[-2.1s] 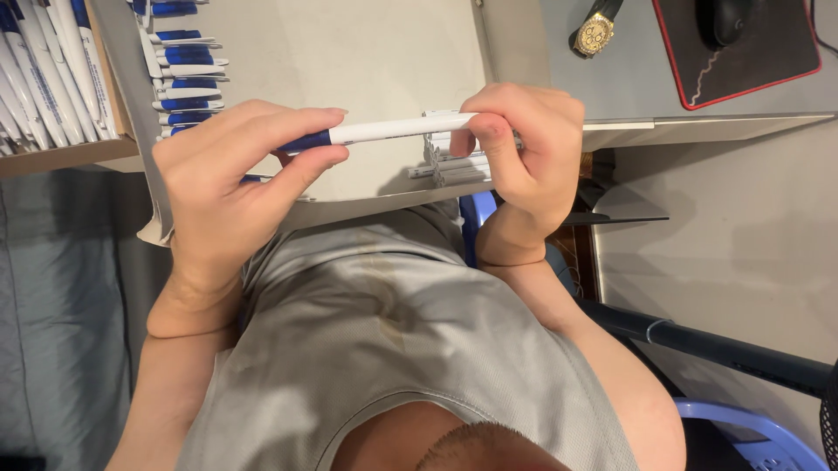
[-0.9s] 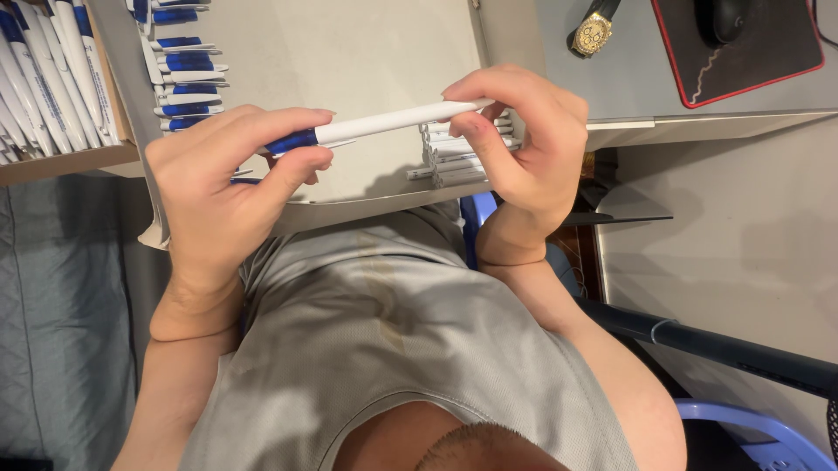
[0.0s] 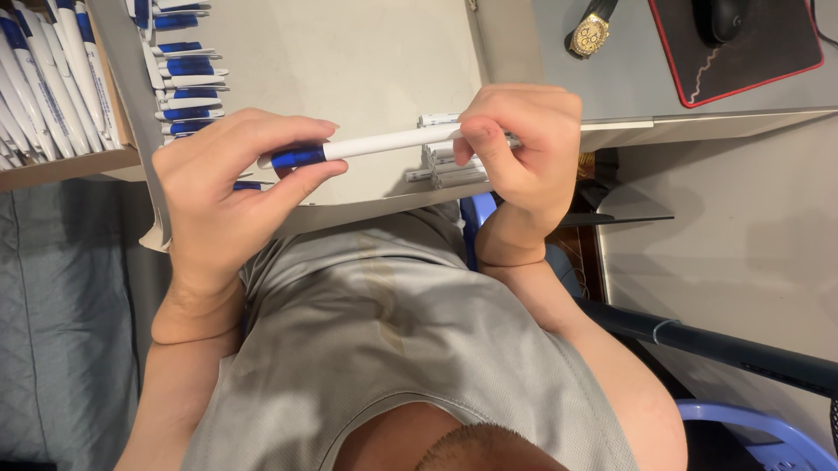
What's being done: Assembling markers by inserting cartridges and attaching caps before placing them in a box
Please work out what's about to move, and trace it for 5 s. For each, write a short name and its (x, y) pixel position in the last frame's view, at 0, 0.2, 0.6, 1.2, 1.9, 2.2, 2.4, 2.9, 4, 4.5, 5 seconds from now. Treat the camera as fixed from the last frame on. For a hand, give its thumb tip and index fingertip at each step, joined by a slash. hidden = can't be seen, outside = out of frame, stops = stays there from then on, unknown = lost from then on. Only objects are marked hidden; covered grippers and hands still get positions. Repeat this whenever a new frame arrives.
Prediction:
left hand: (348, 153)/(325, 135) (349, 154)/(326, 138) (339, 140)/(319, 134) (310, 131)/(312, 149) (336, 143)/(324, 139) (346, 148)/(324, 140) (344, 149)/(325, 135) (345, 148)/(325, 137) (335, 148)/(321, 127) (319, 141)/(313, 121) (319, 137)/(310, 124)
right hand: (474, 110)/(467, 155) (477, 112)/(473, 167) (489, 123)/(458, 152) (440, 109)/(441, 108) (449, 118)/(445, 122) (449, 115)/(440, 134) (451, 118)/(444, 144) (463, 129)/(472, 169) (454, 98)/(446, 97) (454, 95)/(448, 111) (456, 98)/(449, 108)

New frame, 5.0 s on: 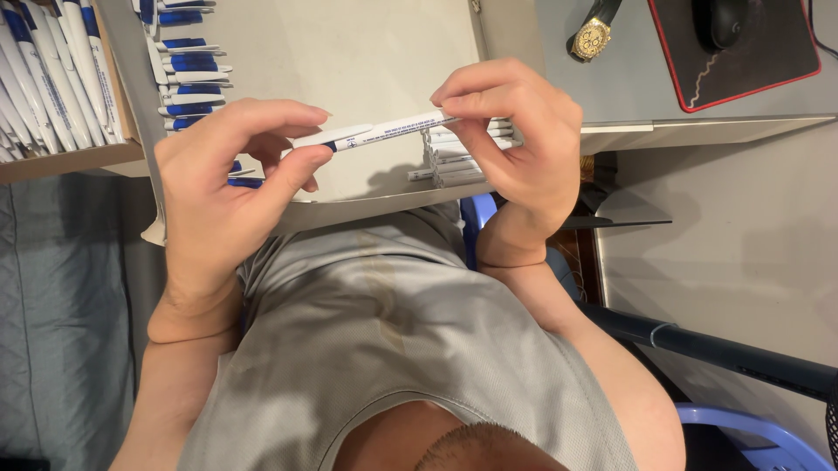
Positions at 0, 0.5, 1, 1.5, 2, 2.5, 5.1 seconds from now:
left hand: (325, 137)/(317, 124) (324, 133)/(313, 124) (321, 126)/(310, 120) (321, 126)/(310, 123) (323, 131)/(311, 124) (324, 132)/(310, 125) outside
right hand: (460, 101)/(454, 110) (456, 102)/(449, 108) (441, 106)/(444, 110) (438, 110)/(441, 112) (435, 111)/(439, 114) (431, 116)/(436, 115) (480, 107)/(489, 138)

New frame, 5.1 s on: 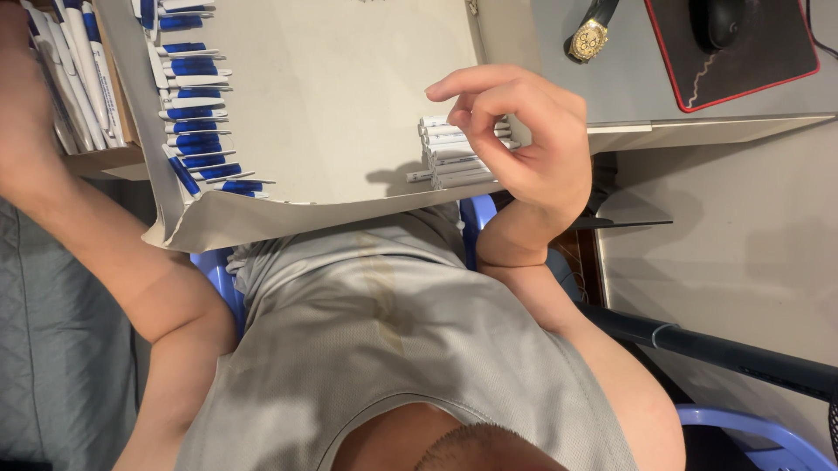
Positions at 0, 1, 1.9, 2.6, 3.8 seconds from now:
left hand: (0, 14)/(3, 58) (50, 18)/(33, 35) (216, 80)/(215, 52) (287, 206)/(263, 190) (258, 191)/(252, 208)
right hand: (476, 108)/(484, 138) (477, 114)/(483, 139) (491, 103)/(455, 109) (457, 108)/(445, 120) (461, 110)/(447, 119)

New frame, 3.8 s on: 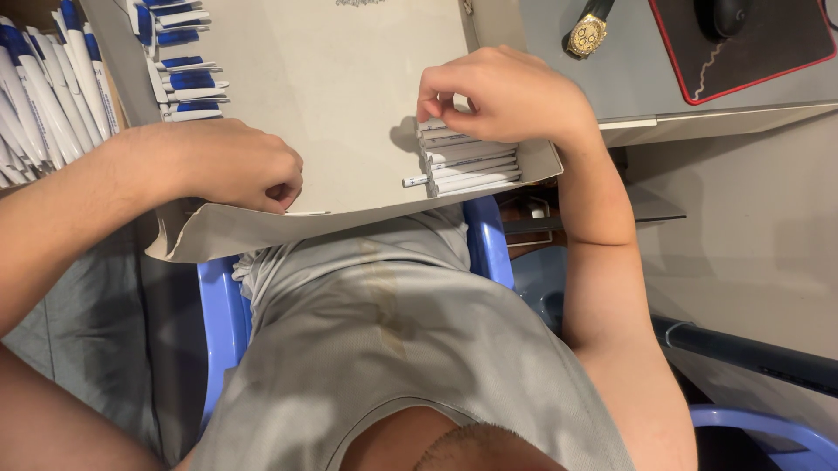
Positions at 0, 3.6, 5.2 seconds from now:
right hand: (458, 106)/(444, 116) (432, 107)/(415, 121) (431, 109)/(416, 122)

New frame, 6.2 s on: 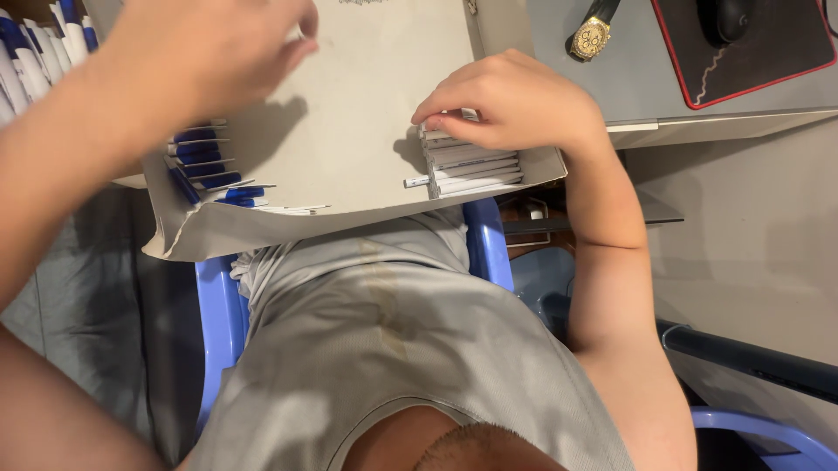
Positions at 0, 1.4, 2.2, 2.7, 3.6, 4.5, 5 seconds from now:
small metal spring: hidden (383, 156) (394, 142) (400, 155) (399, 158) (401, 157) (404, 145)
left hand: (305, 47)/(289, 35) (383, 157)/(348, 141) (363, 151)/(353, 143) (354, 155)/(325, 172) (362, 151)/(317, 169) (369, 150)/(330, 165) (356, 141)/(320, 160)
right hand: (435, 115)/(423, 127) (398, 165)/(393, 153) (410, 146)/(390, 142) (414, 156)/(404, 157) (406, 159)/(412, 161) (406, 155)/(418, 159) (414, 142)/(411, 152)

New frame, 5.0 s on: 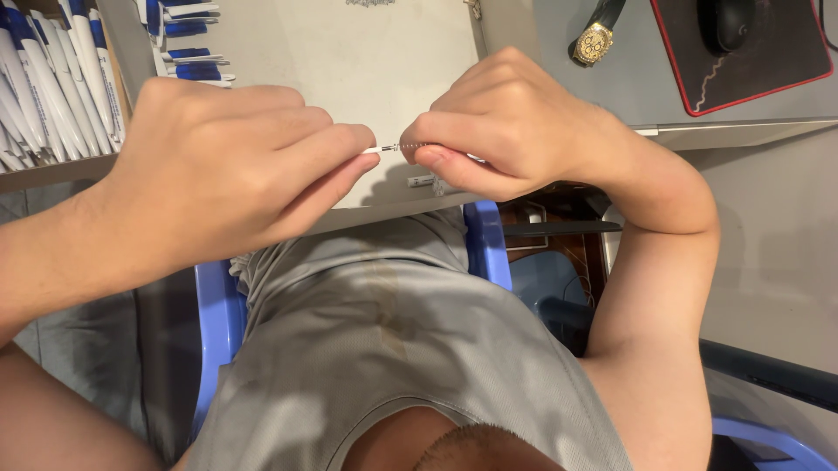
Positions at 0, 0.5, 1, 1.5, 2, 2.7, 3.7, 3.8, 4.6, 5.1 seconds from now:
thin white ink cartridge: (369, 150) (369, 153) (347, 150) (339, 137) (322, 133) stops
small metal spring: (411, 145) (391, 152) (373, 148) (361, 136) (349, 131) (345, 129) stops
left hand: (365, 140)/(328, 158) (382, 153)/(357, 142) (344, 137)/(338, 139) (339, 119)/(315, 131) (325, 116)/(303, 127) (320, 114)/(302, 126) (317, 122)/(300, 133) stops
right hand: (422, 142)/(418, 152) (405, 153)/(429, 154) (411, 126)/(435, 117) (443, 129)/(444, 118) (437, 121)/(449, 122) (448, 109)/(442, 115) (446, 113)/(428, 132) (449, 111)/(429, 133) (439, 105)/(426, 106) (431, 92)/(420, 94)

